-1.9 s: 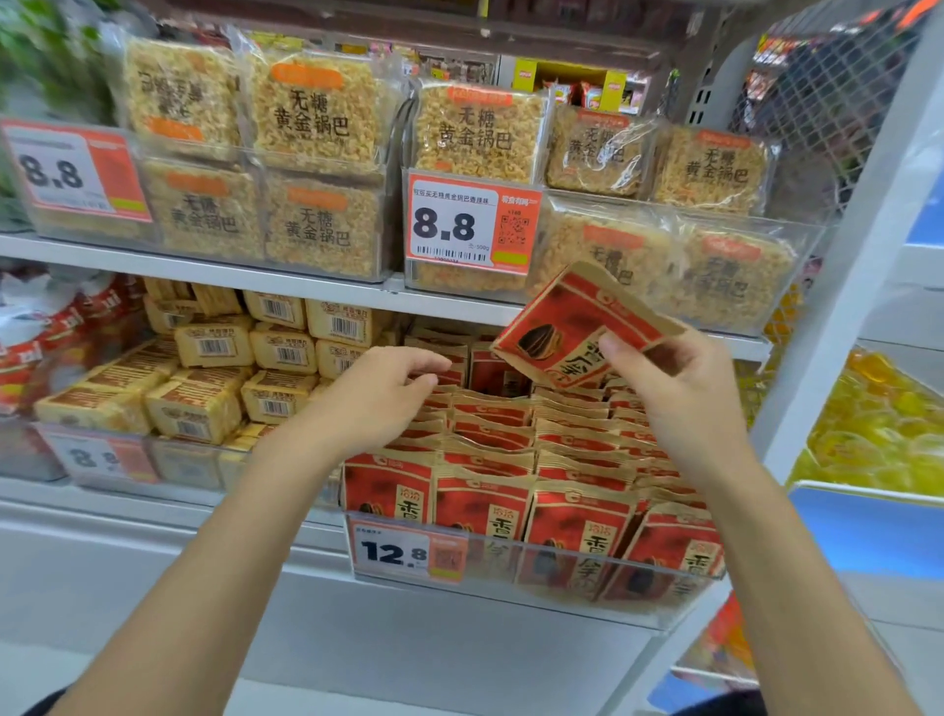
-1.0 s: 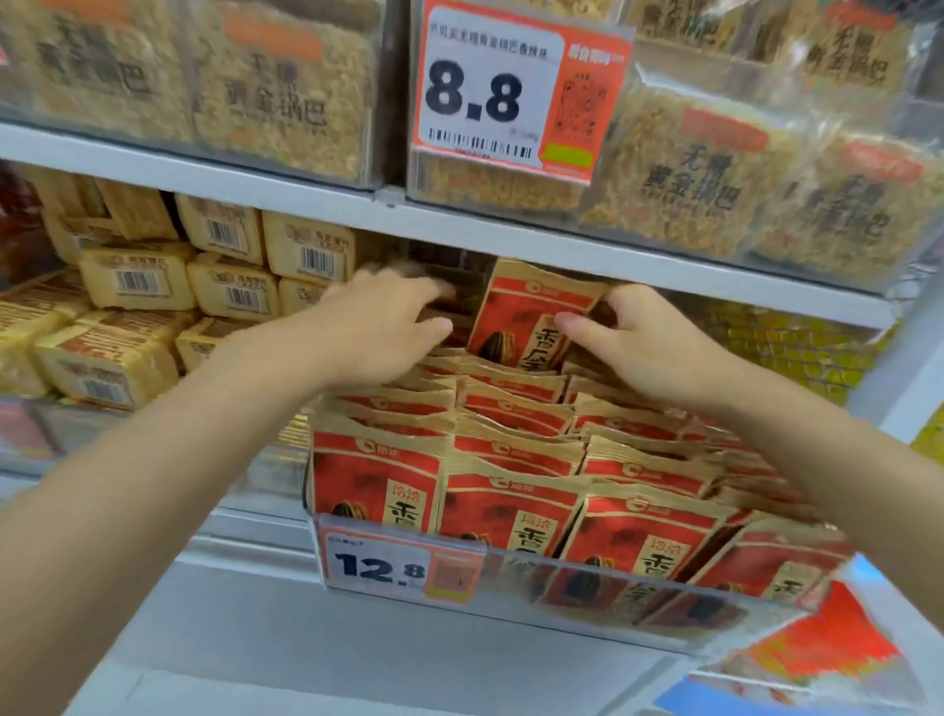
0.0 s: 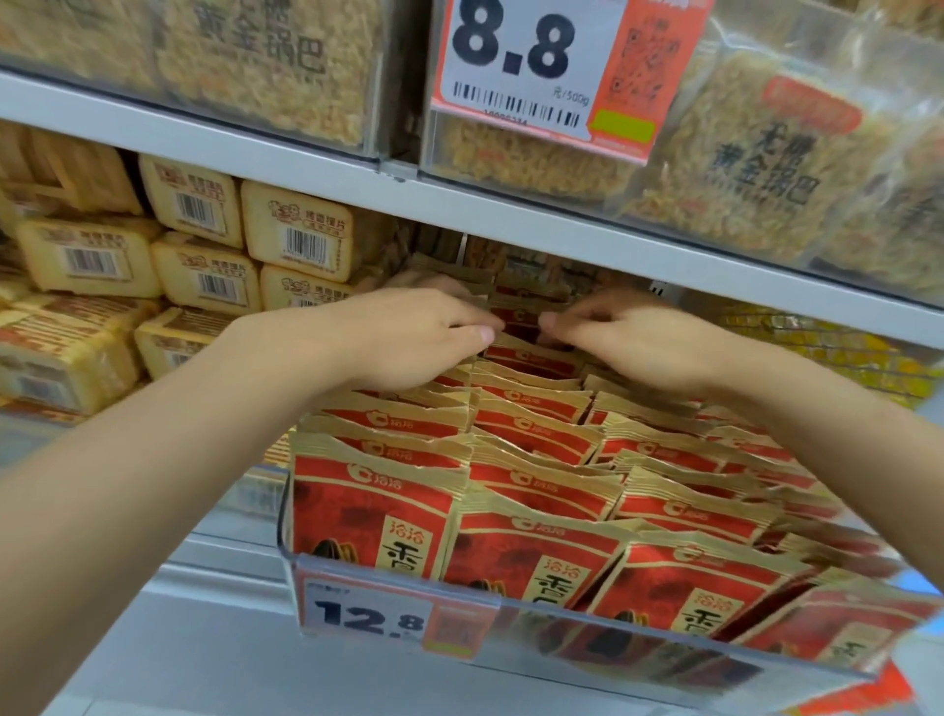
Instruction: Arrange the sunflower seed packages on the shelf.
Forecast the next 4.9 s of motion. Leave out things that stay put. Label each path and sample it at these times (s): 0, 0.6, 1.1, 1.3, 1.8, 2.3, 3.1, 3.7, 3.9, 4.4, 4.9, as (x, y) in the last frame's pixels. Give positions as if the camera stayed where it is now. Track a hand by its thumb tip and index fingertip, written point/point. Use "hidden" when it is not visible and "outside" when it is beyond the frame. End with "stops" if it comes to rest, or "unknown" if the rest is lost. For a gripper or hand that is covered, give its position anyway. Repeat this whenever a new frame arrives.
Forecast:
red sunflower seed packet: (522, 320) (519, 331) (537, 326) (547, 340) (537, 275) (554, 287) (563, 224) (585, 106) (565, 206) (563, 273) (659, 180)
left hand: (497, 324)/(516, 322) (486, 339)/(508, 343) (487, 342)/(505, 337) (497, 314)/(502, 277) (490, 89)/(519, 173) (511, 115)/(536, 196) (507, 176)/(475, 329) (704, 3)/(606, 122) (534, 156)/(503, 133) (535, 235)/(544, 185) (521, 204)/(608, 237)
right hand: (535, 320)/(531, 340) (523, 335)/(516, 327) (556, 326)/(533, 313) (592, 330)/(560, 299) (649, 65)/(606, 110) (596, 255)/(532, 308) (512, 399)/(531, 308) (488, 424)/(614, 115) (553, 338)/(632, 173) (636, 299)/(586, 306) (725, 246)/(640, 240)

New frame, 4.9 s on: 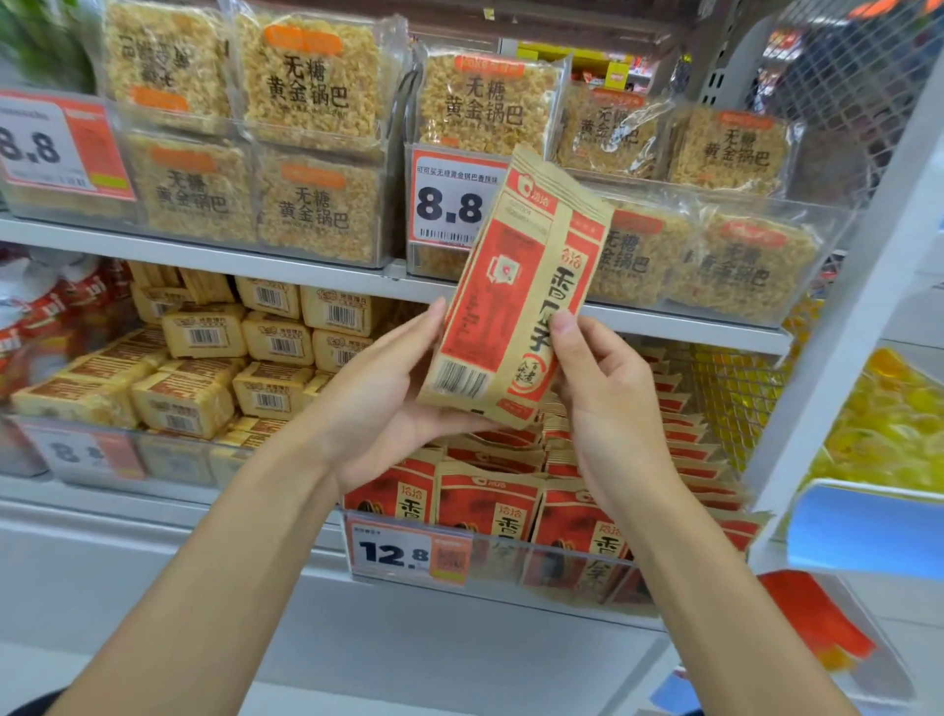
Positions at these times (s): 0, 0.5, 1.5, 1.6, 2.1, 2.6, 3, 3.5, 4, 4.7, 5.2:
red sunflower seed packet: (516, 289) (515, 329) (540, 368) (529, 367) (514, 350) (502, 359) (503, 356) (499, 379) (500, 382) (500, 382) hidden
red sunflower seed packet: hidden hidden hidden hidden hidden hidden hidden (494, 344) (501, 348) (497, 350) (491, 320)
left hand: (450, 306)/(509, 311) (523, 396)/(478, 278) (436, 353)/(461, 350) (450, 361)/(472, 341) (445, 369)/(475, 356) (446, 354)/(472, 337) (445, 359)/(466, 339) (461, 351)/(479, 336) (461, 360)/(483, 359) (454, 368)/(482, 375) (466, 299)/(477, 287)
right hand: (556, 317)/(526, 312) (558, 312)/(552, 292) (613, 393)/(568, 347) (591, 380)/(546, 344) (562, 350)/(557, 367) (509, 348)/(508, 325) (516, 342)/(508, 324) (498, 371)/(498, 373) (509, 332)/(507, 321) (502, 334)/(499, 341) (489, 266)/(479, 252)

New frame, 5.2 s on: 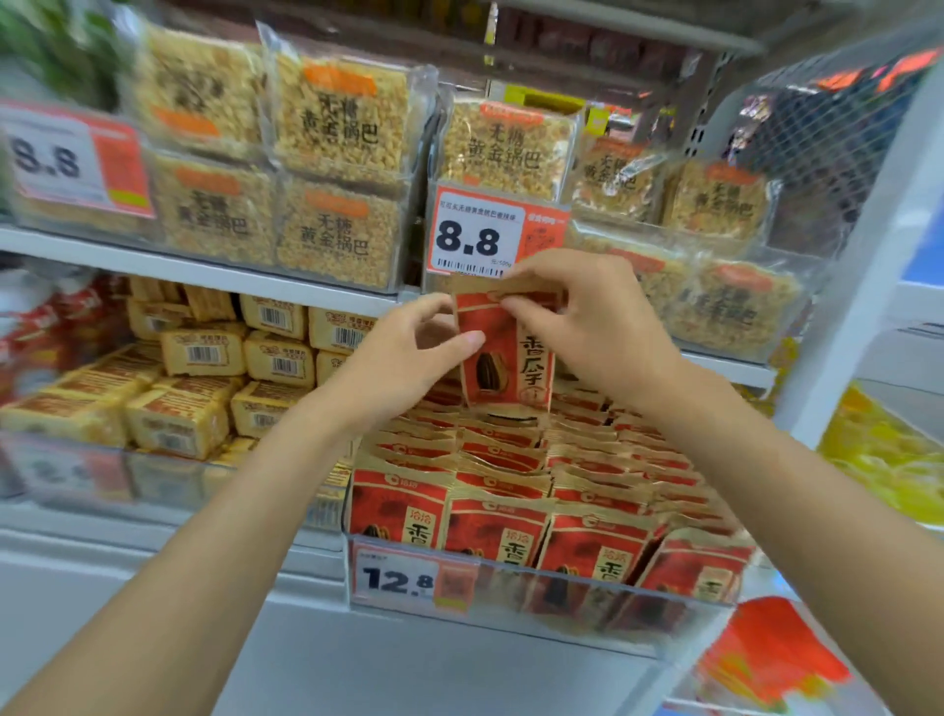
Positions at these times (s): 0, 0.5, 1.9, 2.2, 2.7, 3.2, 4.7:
red sunflower seed packet: (506, 351) (486, 418) (486, 345) (454, 350) (459, 381) (471, 395) (555, 385)
left hand: (481, 331)/(491, 320) (471, 323)/(492, 343) (464, 315)/(436, 299) (488, 290)/(474, 283) (438, 315)/(465, 326) (463, 331)/(486, 341) (458, 378)/(460, 373)
right hand: (506, 300)/(496, 287) (520, 334)/(506, 350) (475, 454)/(475, 379) (435, 490)/(466, 340) (459, 440)/(496, 357) (514, 389)/(488, 395) (611, 397)/(589, 366)

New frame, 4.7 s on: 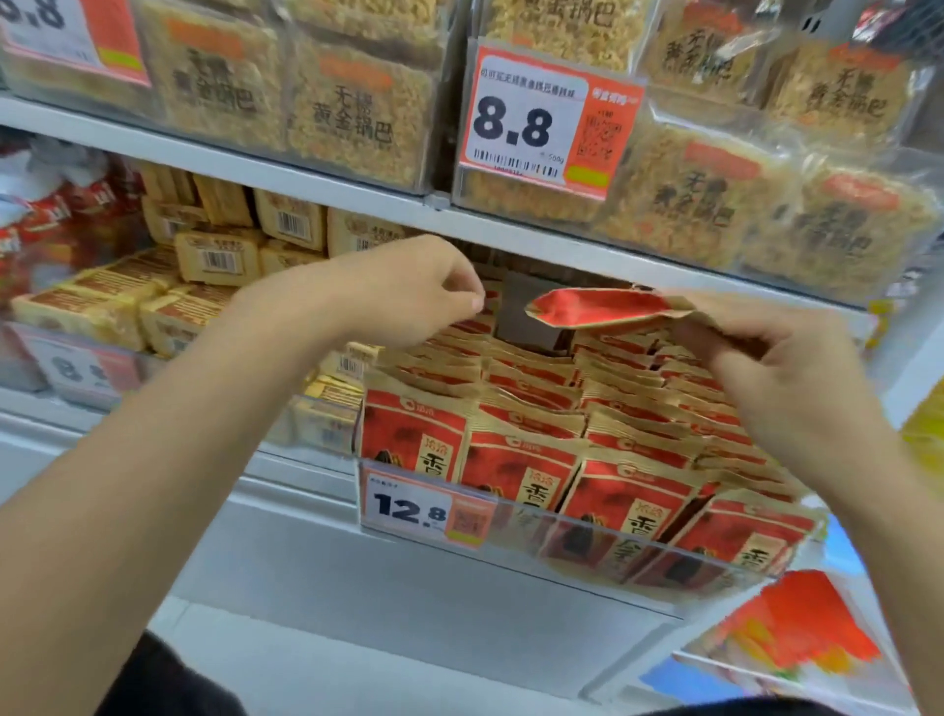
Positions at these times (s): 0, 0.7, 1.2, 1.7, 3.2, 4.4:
red sunflower seed packet: (608, 309) (543, 315) (537, 312) (531, 309) hidden hidden
left hand: (491, 295)/(493, 294) (511, 324)/(486, 332) (495, 316)/(487, 325) (470, 310)/(488, 310) (524, 340)/(514, 345) (520, 343)/(517, 356)
right hand: (673, 329)/(653, 287) (575, 300)/(573, 301) unknown

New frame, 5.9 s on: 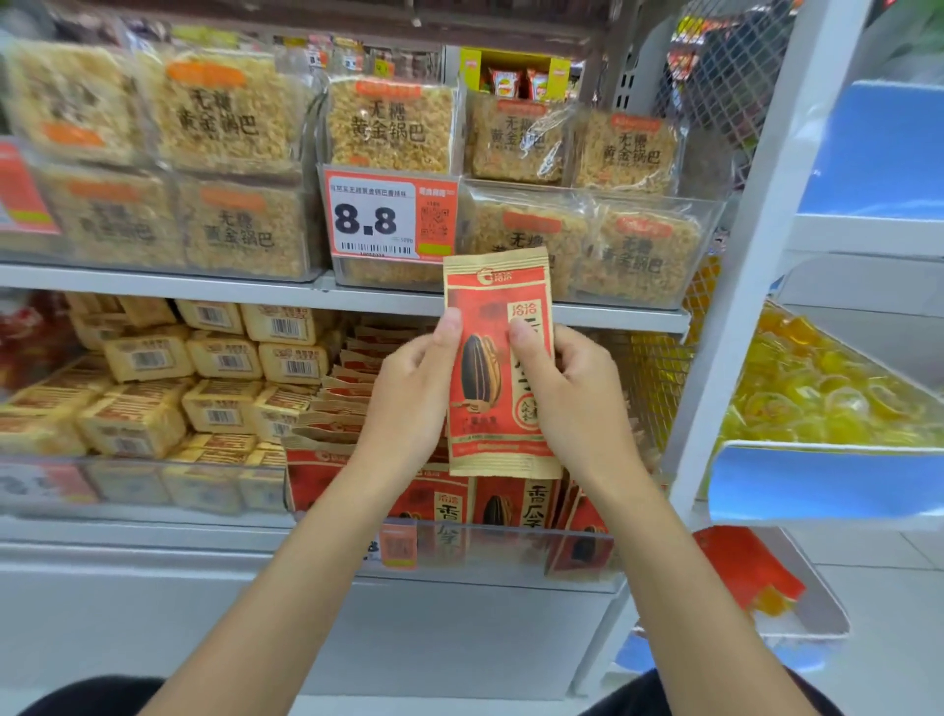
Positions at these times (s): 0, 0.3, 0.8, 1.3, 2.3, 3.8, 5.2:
red sunflower seed packet: (500, 363) (463, 369) (439, 352) (390, 319) (454, 391) (522, 465) (515, 521)
red sunflower seed packet: (513, 517) (513, 517) (513, 517) hidden hidden hidden (455, 377)
left hand: (457, 313)/(486, 355) (418, 313)/(426, 392) (392, 315)/(414, 373) (414, 306)/(415, 298) (427, 340)/(488, 369) (453, 452)/(467, 448) (402, 307)/(450, 345)
right hand: (516, 323)/(501, 367) (458, 360)/(456, 355) (436, 425)/(437, 391) (385, 448)/(406, 328) (509, 331)/(492, 321) (536, 415)/(544, 417) (504, 288)/(514, 264)

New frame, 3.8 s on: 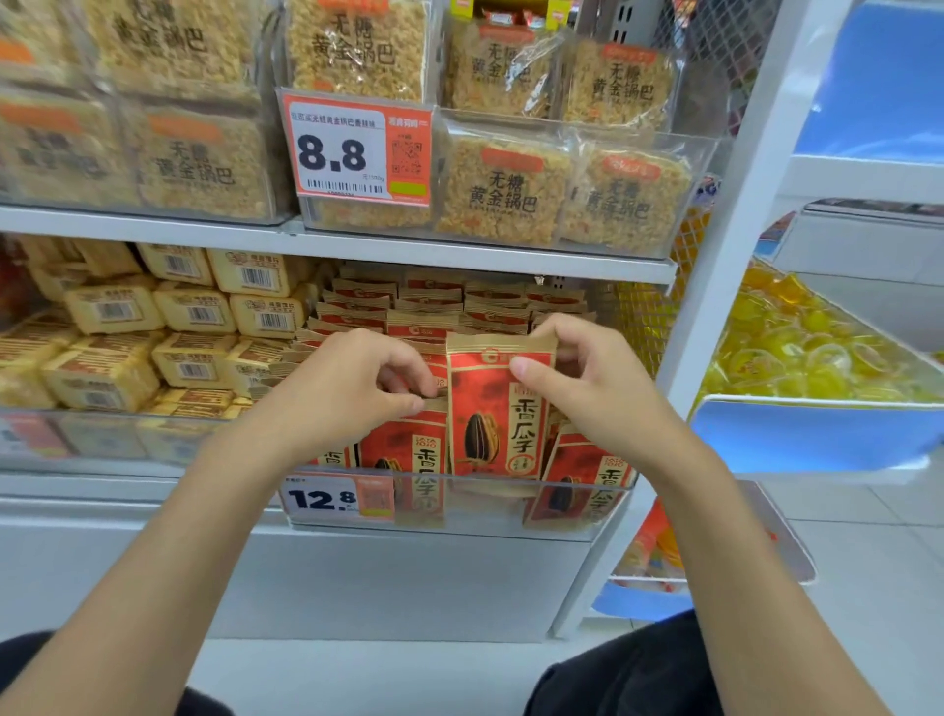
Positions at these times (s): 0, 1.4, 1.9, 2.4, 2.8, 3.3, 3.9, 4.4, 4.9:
red sunflower seed packet: (499, 416) (493, 472) stops
red sunflower seed packet: hidden (422, 319) (397, 376) (367, 290) (350, 280) (324, 283) (354, 317) (384, 291) (564, 258)
left hand: (428, 404)/(442, 399) (367, 246)/(422, 289) (397, 273)/(427, 319) (349, 230)/(371, 311) (322, 240)/(312, 232) (306, 265)/(328, 233) (314, 250)/(371, 287) (340, 259)/(447, 323) (470, 315)/(458, 269)
right hand: (513, 364)/(520, 367) (479, 228)/(490, 202) (468, 249)/(456, 316) (384, 330)/(391, 309) (371, 377)/(374, 310) (367, 318)/(403, 252) (389, 301)/(387, 264) (455, 261)/(438, 249) (579, 216)/(576, 225)

